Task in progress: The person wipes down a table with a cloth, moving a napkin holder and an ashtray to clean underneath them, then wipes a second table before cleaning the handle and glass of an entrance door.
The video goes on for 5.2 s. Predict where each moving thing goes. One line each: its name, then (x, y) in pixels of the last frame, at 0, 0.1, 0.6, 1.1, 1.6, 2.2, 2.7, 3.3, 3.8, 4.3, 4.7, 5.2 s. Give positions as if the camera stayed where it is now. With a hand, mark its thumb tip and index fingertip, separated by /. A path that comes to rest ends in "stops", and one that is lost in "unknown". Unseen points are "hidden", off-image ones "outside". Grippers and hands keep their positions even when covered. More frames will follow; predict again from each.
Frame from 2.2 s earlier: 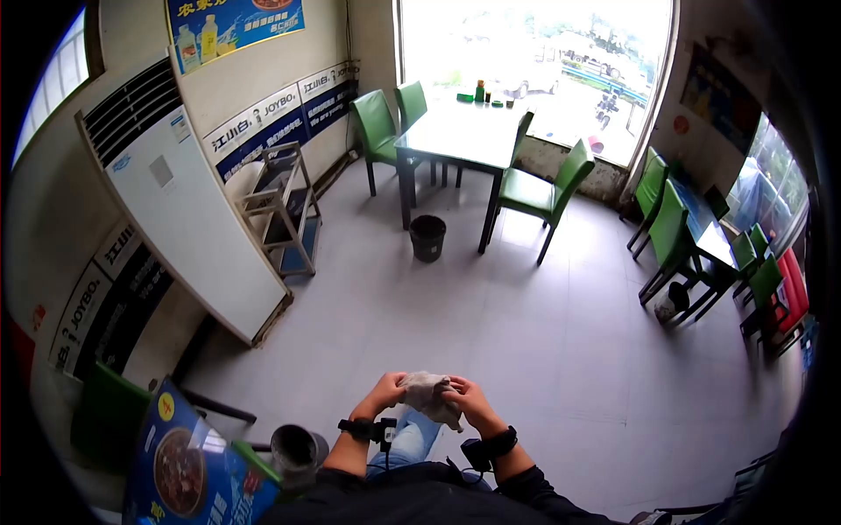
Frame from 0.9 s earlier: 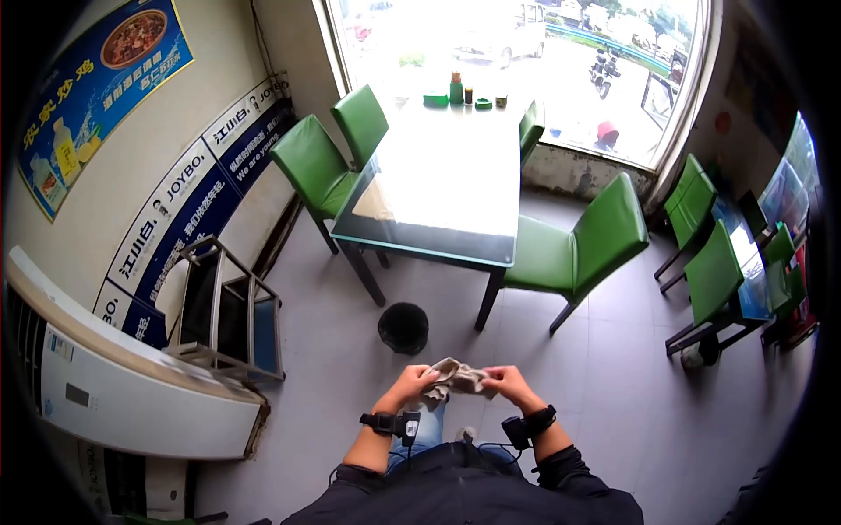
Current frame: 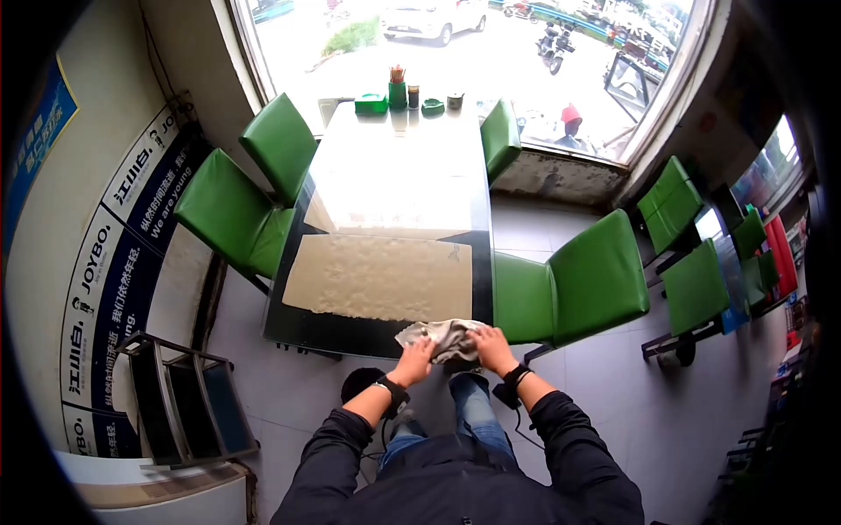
beige-grey cleaning cloth: (447, 337) (450, 333) (449, 295) (446, 293) (459, 327) (459, 301) (445, 214) (446, 200) (455, 292) (459, 331) (465, 278) (454, 190)
left hand: (428, 363)/(435, 342) (439, 377)/(451, 351) (462, 334)/(453, 308) (458, 337)/(448, 313) (460, 373)/(452, 347) (465, 348)/(461, 321) (454, 247)/(443, 228) (454, 234)/(444, 217) (465, 336)/(451, 316) (469, 376)/(464, 354) (469, 319)/(468, 296) (459, 220)/(455, 204)
right hand: (477, 346)/(470, 335) (468, 361)/(458, 347) (465, 309)/(457, 295) (458, 319)/(453, 298) (477, 356)/(471, 336) (472, 328)/(466, 309) (451, 231)/(450, 217) (451, 227)/(450, 211) (459, 336)/(458, 311) (472, 371)/(471, 349) (476, 298)/(478, 279) (464, 204)/(463, 190)

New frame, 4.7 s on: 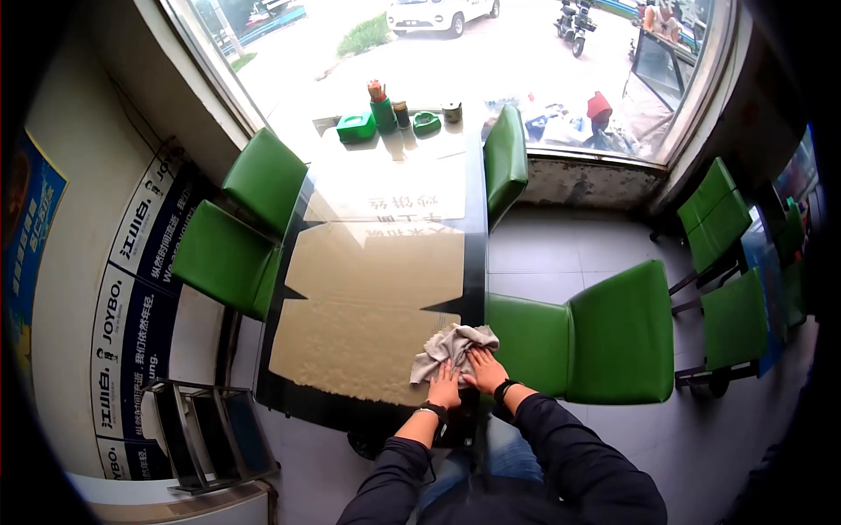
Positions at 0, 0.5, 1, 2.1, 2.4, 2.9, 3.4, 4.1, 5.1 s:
beige-grey cleaning cloth: (453, 349) (447, 236) (433, 205) (437, 384) (441, 404) (444, 392) (458, 300) (440, 191) (433, 322)
left hand: (455, 396)/(458, 368) (452, 275)/(450, 252) (444, 242)/(436, 222) (440, 424)/(437, 406) (446, 445)/(446, 422) (453, 429)/(455, 401) (466, 339)/(468, 313) (446, 219)/(444, 200) (442, 366)/(439, 340)
right hand: (463, 376)/(469, 351) (458, 255)/(459, 234) (431, 217)/(435, 206) (448, 414)/(445, 394) (465, 419)/(457, 401) (470, 404)/(461, 389) (477, 310)/(473, 292) (445, 193)/(446, 186) (442, 337)/(439, 322)

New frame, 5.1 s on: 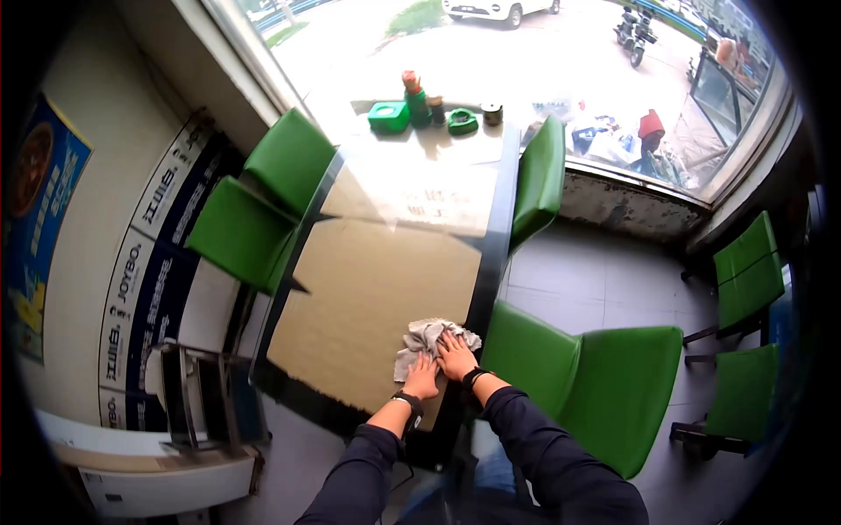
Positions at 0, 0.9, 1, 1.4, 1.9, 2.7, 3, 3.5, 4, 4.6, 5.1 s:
beige-grey cleaning cloth: (432, 341) (414, 445) (415, 445) (416, 442) (403, 391) (396, 403) (405, 421) (417, 442) (364, 411) (337, 370) (429, 434)
left hand: (432, 386)/(435, 360) (407, 478)/(412, 459) (409, 480)/(411, 459) (410, 477)/(411, 455) (390, 424)/(401, 402) (378, 430)/(390, 412) (386, 448)/(397, 425) (416, 477)/(417, 455) (361, 441)/(363, 420) (341, 400)/(338, 376) (432, 468)/(433, 442)
right hand: (437, 360)/(438, 342) (432, 472)/(431, 453) (433, 473)/(430, 454) (437, 470)/(430, 451) (422, 403)/(422, 385) (399, 429)/(399, 414) (413, 450)/(409, 432) (424, 482)/(424, 460) (378, 442)/(369, 425) (344, 403)/(339, 383) (434, 469)/(434, 450)

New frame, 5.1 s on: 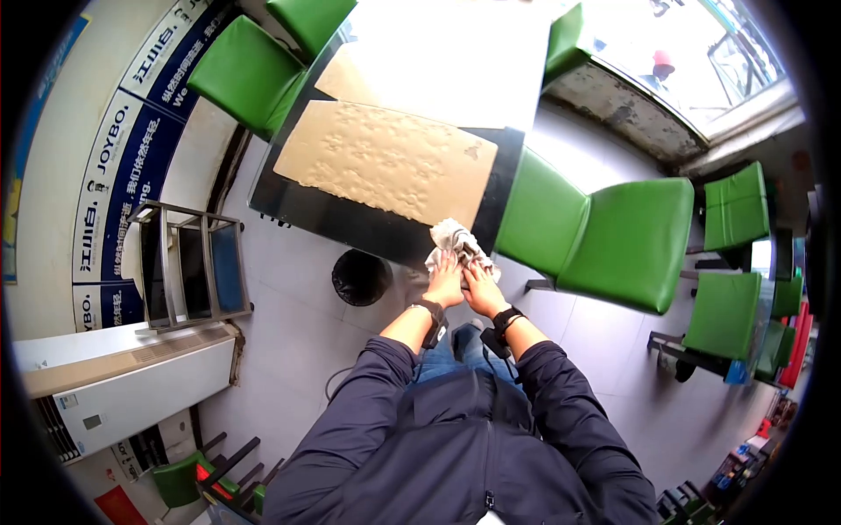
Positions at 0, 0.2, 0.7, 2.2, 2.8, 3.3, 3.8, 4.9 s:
beige-grey cleaning cloth: (460, 247) (462, 256) (448, 220) (445, 172) (450, 207) (449, 227) (468, 211) (495, 139)
left hand: (462, 291)/(462, 259) (463, 299)/(465, 269) (425, 252)/(437, 231) (415, 192)/(429, 175) (419, 234)/(435, 213) (412, 259)/(433, 239) (434, 248)/(455, 230) (503, 186)/(502, 158)
right hand: (465, 292)/(465, 268) (470, 307)/(469, 280) (460, 254)/(460, 232) (461, 190)/(460, 178) (460, 244)/(462, 223) (452, 259)/(461, 239) (464, 246)/(474, 225) (507, 150)/(503, 141)

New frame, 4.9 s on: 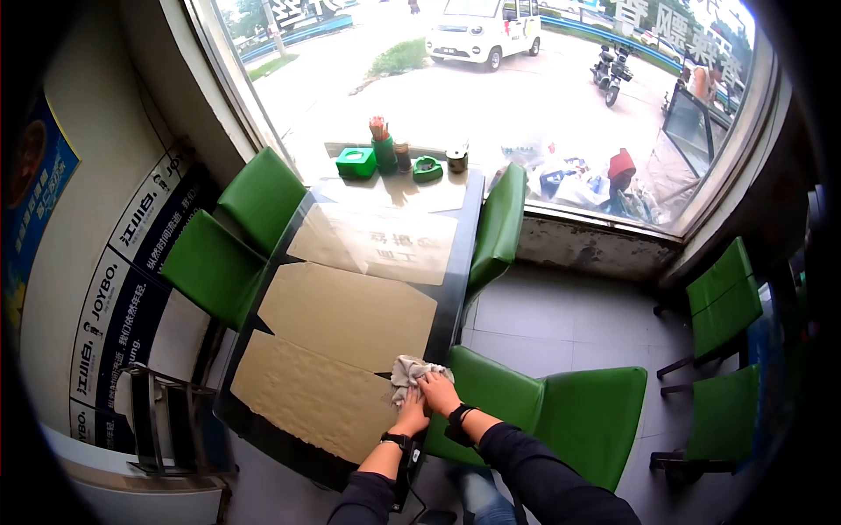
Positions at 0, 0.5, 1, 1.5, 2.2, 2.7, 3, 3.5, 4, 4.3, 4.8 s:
beige-grey cleaning cloth: (415, 375) (408, 504) outside (600, 521) (604, 458) (628, 414) (668, 490) hidden hidden hidden hidden
left hand: (429, 417)/(427, 388) outside/(414, 515) outside outside (611, 479)/(612, 462) (633, 414)/(628, 411) (658, 463)/(662, 454) unknown
right hand: (424, 391)/(420, 381) (411, 513)/(413, 507) outside outside (616, 463)/(613, 461) (626, 430)/(623, 429) (674, 484)/(671, 477) unknown

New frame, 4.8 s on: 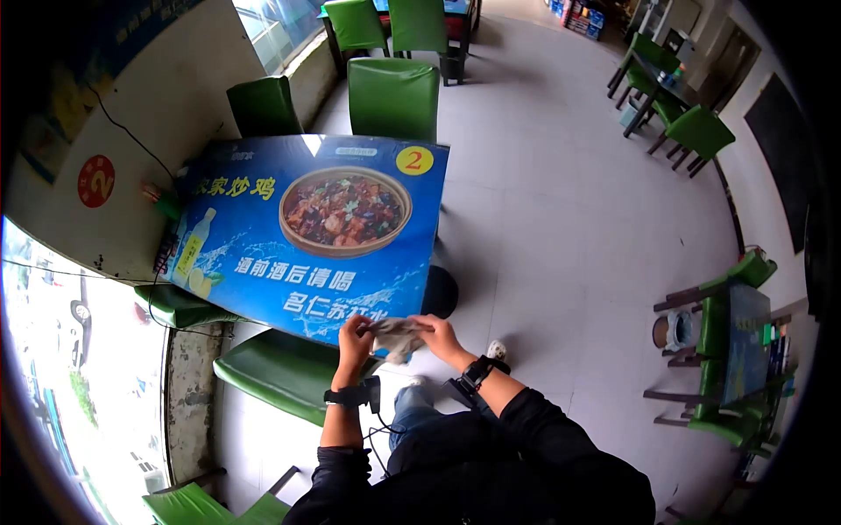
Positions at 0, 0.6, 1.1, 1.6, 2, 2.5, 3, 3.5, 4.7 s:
beige-grey cleaning cloth: (397, 335) (479, 279) (401, 215) (403, 220) (394, 220) (329, 177) (346, 154) (401, 198) (298, 200)
left hand: (368, 332)/(371, 323) (454, 288)/(455, 279) (407, 251)/(399, 234) (433, 248)/(420, 230) (425, 237)/(406, 219) (354, 183)/(336, 175) (377, 159)/(357, 153) (437, 213)/(416, 202) (323, 214)/(300, 209)
right hand: (419, 330)/(413, 318) (493, 260)/(482, 260) (425, 206)/(407, 186) (438, 223)/(414, 216) (416, 208)/(397, 207) (347, 169)/(334, 165) (359, 147)/(348, 143) (423, 193)/(407, 189) (315, 186)/(306, 183)

